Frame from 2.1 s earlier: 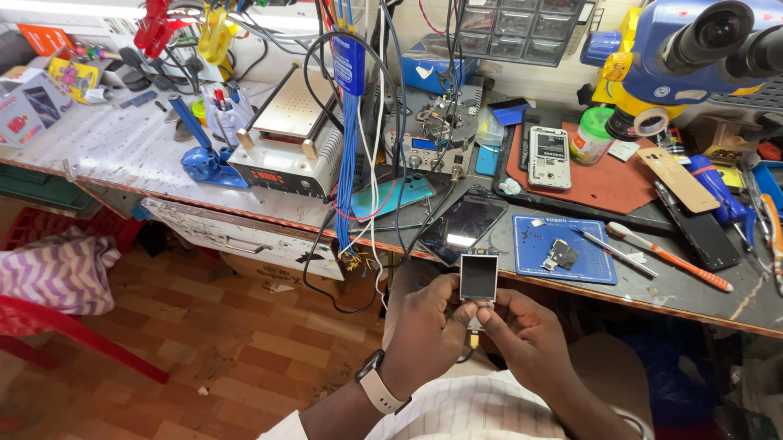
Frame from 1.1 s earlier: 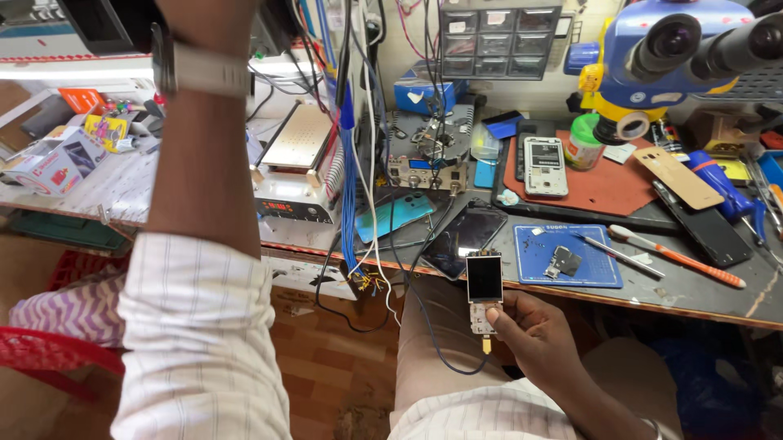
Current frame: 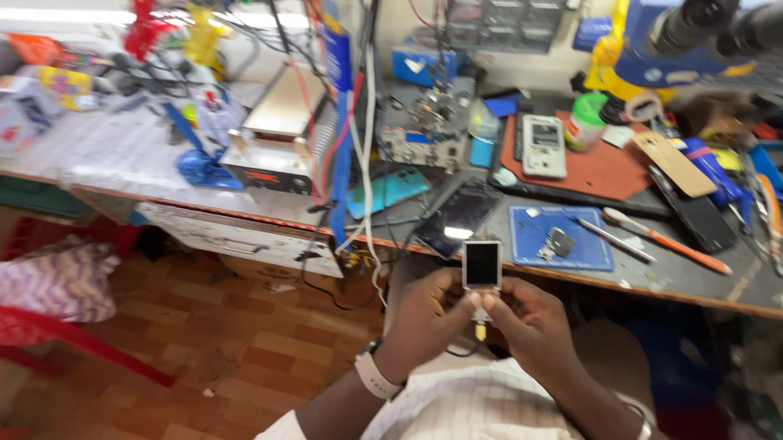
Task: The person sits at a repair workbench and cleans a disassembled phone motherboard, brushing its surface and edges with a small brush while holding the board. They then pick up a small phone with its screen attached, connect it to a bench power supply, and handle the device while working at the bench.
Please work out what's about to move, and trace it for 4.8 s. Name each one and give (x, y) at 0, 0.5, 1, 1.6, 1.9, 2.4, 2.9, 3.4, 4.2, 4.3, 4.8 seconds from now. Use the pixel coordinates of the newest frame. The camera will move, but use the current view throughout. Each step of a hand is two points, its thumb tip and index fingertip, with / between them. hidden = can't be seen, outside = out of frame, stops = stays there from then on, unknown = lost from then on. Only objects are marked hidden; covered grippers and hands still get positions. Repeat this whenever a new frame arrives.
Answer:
small phone board with screen: (482, 276) (485, 249) (509, 227) (511, 229) (517, 230) (520, 232) (531, 252) (534, 256) (535, 260) (538, 261) (541, 264)
left hand: (481, 298)/(479, 287) (484, 266)/(487, 262) (507, 241)/(508, 234) (510, 243)/(512, 237) (514, 246)/(516, 237) (516, 246)/(517, 237) (529, 263)/(530, 254) (273, 98)/(268, 89) (284, 110)/(273, 126) (291, 144)/(291, 148) (471, 245)/(437, 206)
right hand: (487, 300)/(477, 292) (490, 274)/(480, 270) (605, 247)/(608, 252) (593, 258)/(602, 262) (596, 259)/(605, 263) (593, 258)/(603, 261) (534, 280)/(528, 268) (542, 279)/(533, 268) (540, 284)/(532, 273) (541, 285)/(532, 273) (545, 287)/(537, 279)

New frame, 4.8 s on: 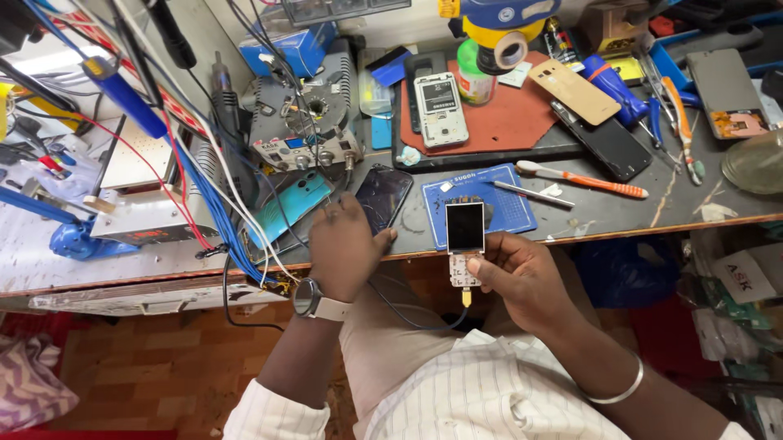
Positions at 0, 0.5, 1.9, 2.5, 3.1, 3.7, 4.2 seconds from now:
black-screen smartphone with pale blue back: (377, 208) (368, 204) (131, 154) (134, 150) (134, 148) (130, 156) (124, 158)
left hand: (396, 235)/(347, 204) (363, 207)/(363, 206) (158, 155)/(119, 163) (127, 131)/(98, 130) (148, 152)/(140, 151) (164, 168)/(142, 163) (145, 180)/(144, 183)

